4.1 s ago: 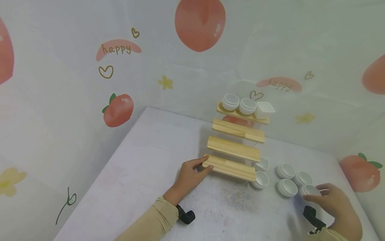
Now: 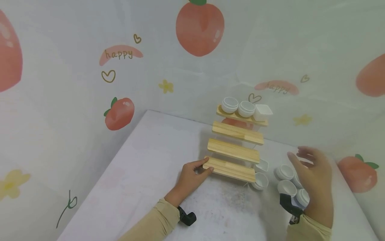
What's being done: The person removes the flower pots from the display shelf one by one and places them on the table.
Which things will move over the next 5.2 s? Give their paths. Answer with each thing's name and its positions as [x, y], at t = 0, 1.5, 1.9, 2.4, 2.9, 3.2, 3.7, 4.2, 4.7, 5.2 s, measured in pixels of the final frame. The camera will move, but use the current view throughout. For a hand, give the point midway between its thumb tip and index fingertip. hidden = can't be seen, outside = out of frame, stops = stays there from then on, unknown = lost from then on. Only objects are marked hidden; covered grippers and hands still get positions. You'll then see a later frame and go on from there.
square white ceramic pot: [262, 112] [263, 113] [263, 113] [265, 114] [271, 120] [278, 126] [281, 139] [276, 156] [274, 169] [270, 180]
right hand: [294, 151] [265, 114] [264, 112] [266, 114] [273, 121] [279, 127] [283, 139] [278, 158] [276, 171] [271, 183]

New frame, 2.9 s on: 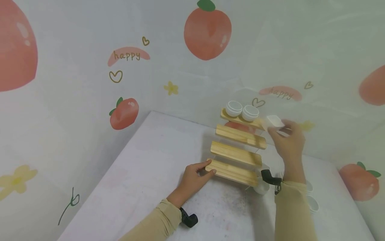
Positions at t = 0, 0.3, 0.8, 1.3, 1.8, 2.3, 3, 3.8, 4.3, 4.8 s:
square white ceramic pot: [274, 124] [281, 130] [284, 143] [279, 160] [277, 173] [272, 183] [266, 195] [260, 198] stops
right hand: [276, 125] [283, 132] [287, 144] [281, 163] [278, 175] [273, 187] [269, 199] [263, 202] stops

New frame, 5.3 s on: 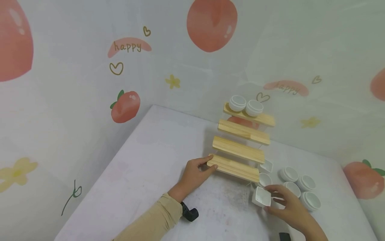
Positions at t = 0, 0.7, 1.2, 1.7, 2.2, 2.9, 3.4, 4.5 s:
right hand: [263, 200] [266, 184] [267, 167] [264, 152] [262, 141] [261, 129] [261, 119] [253, 106]

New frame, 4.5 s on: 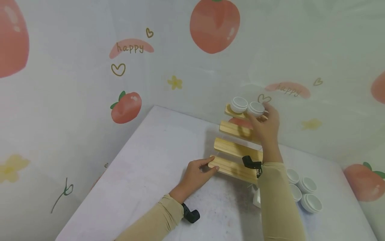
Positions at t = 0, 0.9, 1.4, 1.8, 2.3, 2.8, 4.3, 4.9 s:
round white ceramic pot: [256, 110] [256, 110] [258, 113] [261, 118] [263, 125] [267, 136] [275, 162] [278, 172]
right hand: [255, 108] [255, 109] [257, 113] [260, 117] [263, 125] [266, 136] [274, 163] [276, 172]

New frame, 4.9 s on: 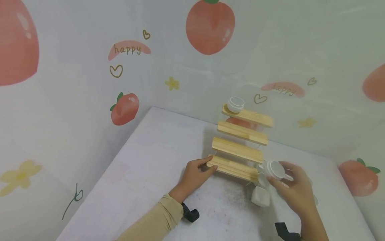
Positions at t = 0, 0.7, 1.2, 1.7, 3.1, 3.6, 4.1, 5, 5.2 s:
round white ceramic pot: [275, 170] [276, 176] [279, 180] [281, 187] [284, 203] stops
right hand: [273, 170] [275, 176] [277, 180] [279, 188] [283, 203] [284, 205] stops

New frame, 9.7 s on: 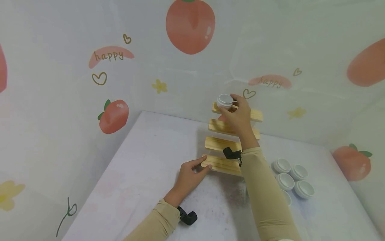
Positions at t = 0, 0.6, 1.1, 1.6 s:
round white ceramic pot: [225, 102] [232, 108] [247, 124] [263, 142]
right hand: [224, 101] [231, 107] [246, 124] [262, 143]

